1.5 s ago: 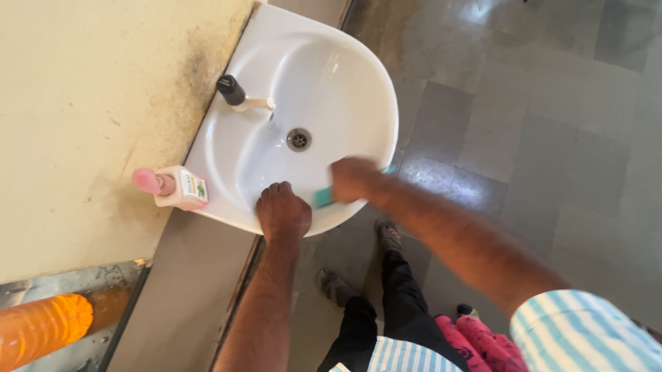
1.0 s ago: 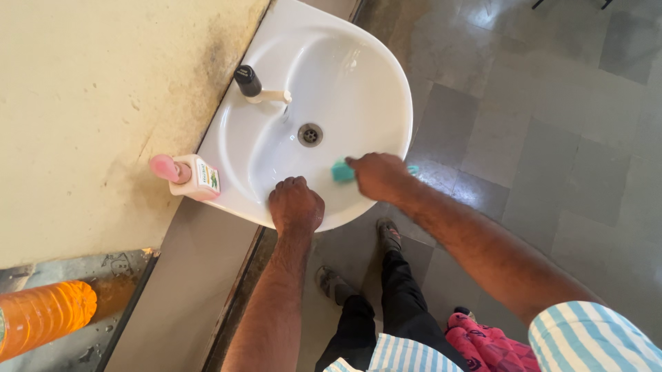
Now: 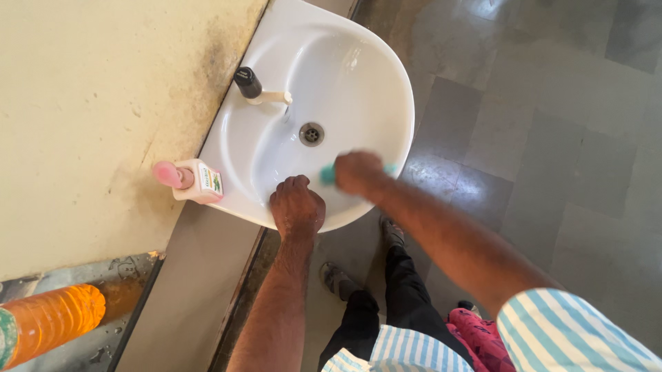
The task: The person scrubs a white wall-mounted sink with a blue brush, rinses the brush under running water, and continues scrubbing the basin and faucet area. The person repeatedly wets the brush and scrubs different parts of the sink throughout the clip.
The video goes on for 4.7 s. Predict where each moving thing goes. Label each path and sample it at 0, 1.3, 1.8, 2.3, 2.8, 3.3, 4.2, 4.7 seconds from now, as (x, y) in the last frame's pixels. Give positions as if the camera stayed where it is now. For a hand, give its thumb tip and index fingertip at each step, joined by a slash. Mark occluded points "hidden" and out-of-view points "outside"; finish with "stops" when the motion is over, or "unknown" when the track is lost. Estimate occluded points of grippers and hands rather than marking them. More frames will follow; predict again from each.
turquoise scrub brush: (354, 173) (393, 150) (363, 181) (318, 208) (317, 198) (299, 141) (298, 150) (301, 153)
left hand: (306, 188)/(306, 180) (307, 192)/(301, 188) (300, 206)/(292, 191) (297, 220)/(253, 204) (304, 217)/(259, 203) (310, 216)/(263, 202) (316, 205)/(267, 195) (310, 209)/(266, 197)
right hand: (346, 178)/(349, 173) (385, 149)/(385, 148) (357, 183)/(350, 181) (314, 200)/(305, 194) (310, 197)/(299, 186) (298, 148)/(284, 134) (289, 146)/(282, 146) (303, 161)/(285, 153)

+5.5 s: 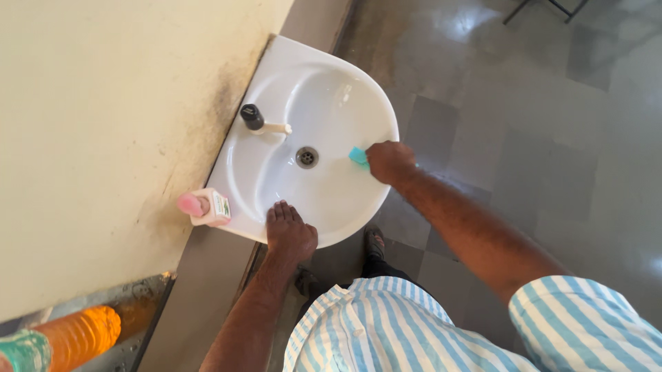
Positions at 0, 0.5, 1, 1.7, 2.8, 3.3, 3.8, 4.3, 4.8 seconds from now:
turquoise scrub brush: (381, 162) (382, 170) (385, 170) (382, 173) (347, 178) (342, 184) (331, 169) (302, 137) (295, 131)
black faucet knob: (252, 117) (252, 117) (252, 117) (252, 117) (252, 117) (252, 117) (252, 117) (240, 111) (241, 112)
left hand: (306, 225)/(287, 205) (303, 226)/(286, 206) (304, 225)/(288, 204) (307, 223)/(285, 202) (307, 219)/(297, 206) (302, 216)/(300, 206) (253, 118)/(222, 105) (260, 110)/(239, 108) (253, 107)/(237, 118)
right hand: (373, 163)/(370, 162) (375, 171)/(370, 168) (377, 173)/(373, 168) (380, 180)/(373, 176) (347, 181)/(339, 178) (334, 180)/(329, 178) (329, 164)/(324, 159) (295, 138)/(310, 114) (285, 123)/(280, 124)

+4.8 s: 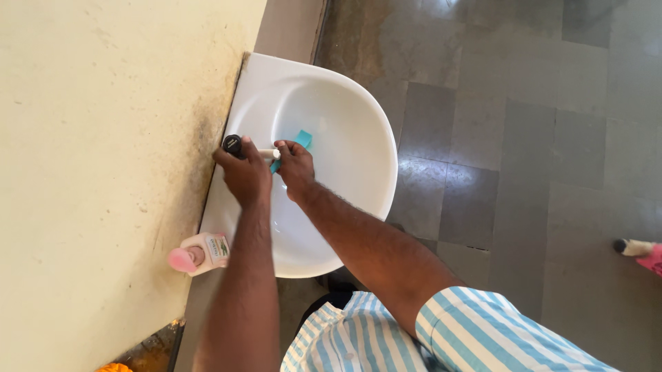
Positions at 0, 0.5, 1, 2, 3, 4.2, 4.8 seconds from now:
turquoise scrub brush: (292, 151) (295, 151) (294, 143) (287, 161) (293, 148) (298, 145) (304, 140)
left hand: (245, 139)/(230, 152) (284, 174)/(287, 164) (283, 153)/(291, 148) (271, 170)/(279, 157) (270, 157)/(279, 149) (279, 158)/(282, 158) (268, 173)/(277, 167)
right hand: (280, 144)/(275, 146) (286, 161)/(279, 151) (282, 148)/(278, 145) (283, 140)/(276, 147) (282, 145)/(274, 144) (284, 145)/(276, 145) (285, 131)/(283, 140)

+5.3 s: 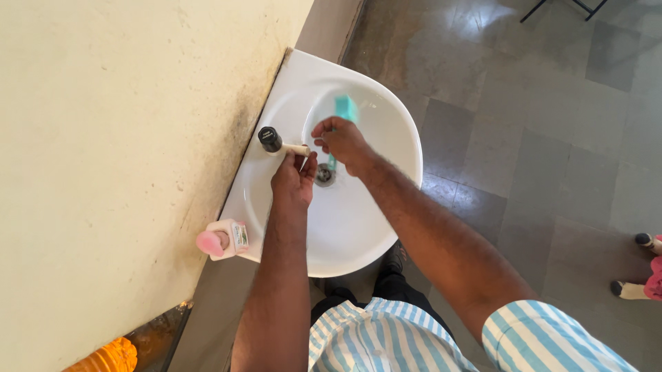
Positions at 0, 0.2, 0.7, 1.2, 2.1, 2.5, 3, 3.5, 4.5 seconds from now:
turquoise scrub brush: (337, 131) (328, 156) (332, 136) (320, 162) (348, 78) (340, 67) (388, 142) (377, 113) (384, 238)
left hand: (289, 153)/(299, 151) (285, 160)/(291, 160) (278, 132)/(262, 134) (284, 147)/(284, 131) (284, 129)/(283, 121) (294, 128)/(276, 108) (296, 132)/(279, 111) (295, 150)/(264, 122) (326, 228)/(321, 217)
right hand: (323, 136)/(316, 133) (315, 149)/(312, 147) (319, 139)/(314, 130) (312, 154)/(304, 150) (340, 86)/(332, 71) (341, 77)/(327, 61) (382, 149)/(371, 147) (379, 119)/(359, 113) (385, 243)/(375, 239)

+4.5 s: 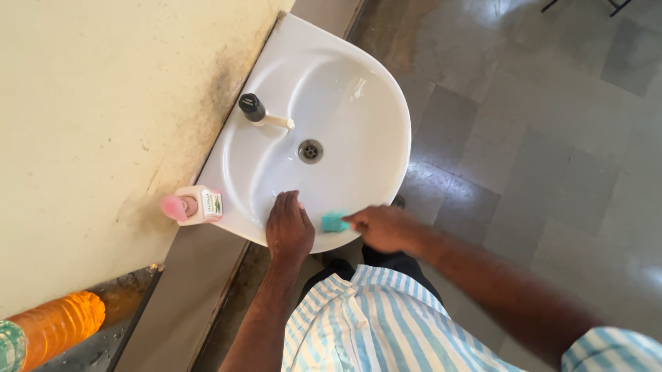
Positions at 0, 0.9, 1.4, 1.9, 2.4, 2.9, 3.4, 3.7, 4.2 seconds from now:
turquoise scrub brush: (358, 222) (307, 209) (378, 153) (374, 127) (310, 214) (311, 139) (315, 136) (300, 175) (318, 220)
left hand: (299, 206)/(296, 194) (281, 212)/(270, 195) (302, 213)/(284, 196) (304, 214)/(285, 197) (299, 217)/(278, 193) stops
right hand: (358, 227)/(349, 222) (303, 213)/(295, 205) (371, 159)/(364, 151) (365, 132)/(357, 119) (306, 217)/(293, 199) (313, 130)/(307, 131) (314, 124)/(308, 135) (302, 164)/(293, 173) (319, 227)/(311, 220)

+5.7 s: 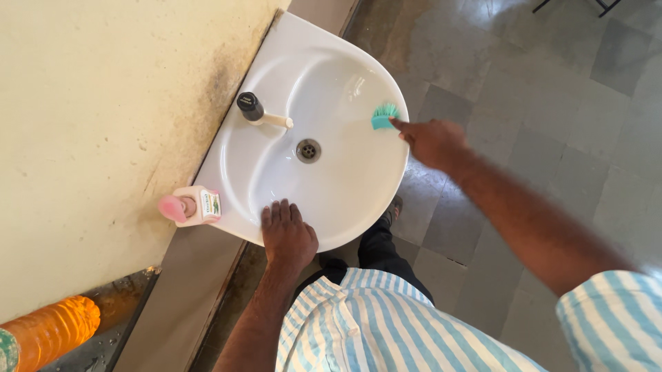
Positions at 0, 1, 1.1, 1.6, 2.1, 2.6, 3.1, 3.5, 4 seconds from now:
turquoise scrub brush: (410, 129) (335, 186) (332, 195) (332, 193) (330, 193) (321, 185) (311, 191) (312, 192) (322, 190)
black faucet knob: (249, 105) (249, 105) (249, 105) (264, 108) (268, 113) stops
left hand: (304, 224)/(289, 204) (330, 183)/(336, 179) (333, 189)/(338, 185) (330, 180)/(334, 184) (329, 183)/(333, 184) (310, 172)/(323, 177) (300, 177)/(313, 182) (305, 180)/(311, 174) (311, 182)/(322, 175)
right hand: (403, 138)/(394, 124) (350, 193)/(351, 192) (330, 163)/(330, 156) (272, 116)/(263, 107) (309, 125)/(304, 133) (321, 134)/(312, 139) (294, 143)/(285, 148) (306, 126)/(300, 127) (312, 127)/(309, 131)

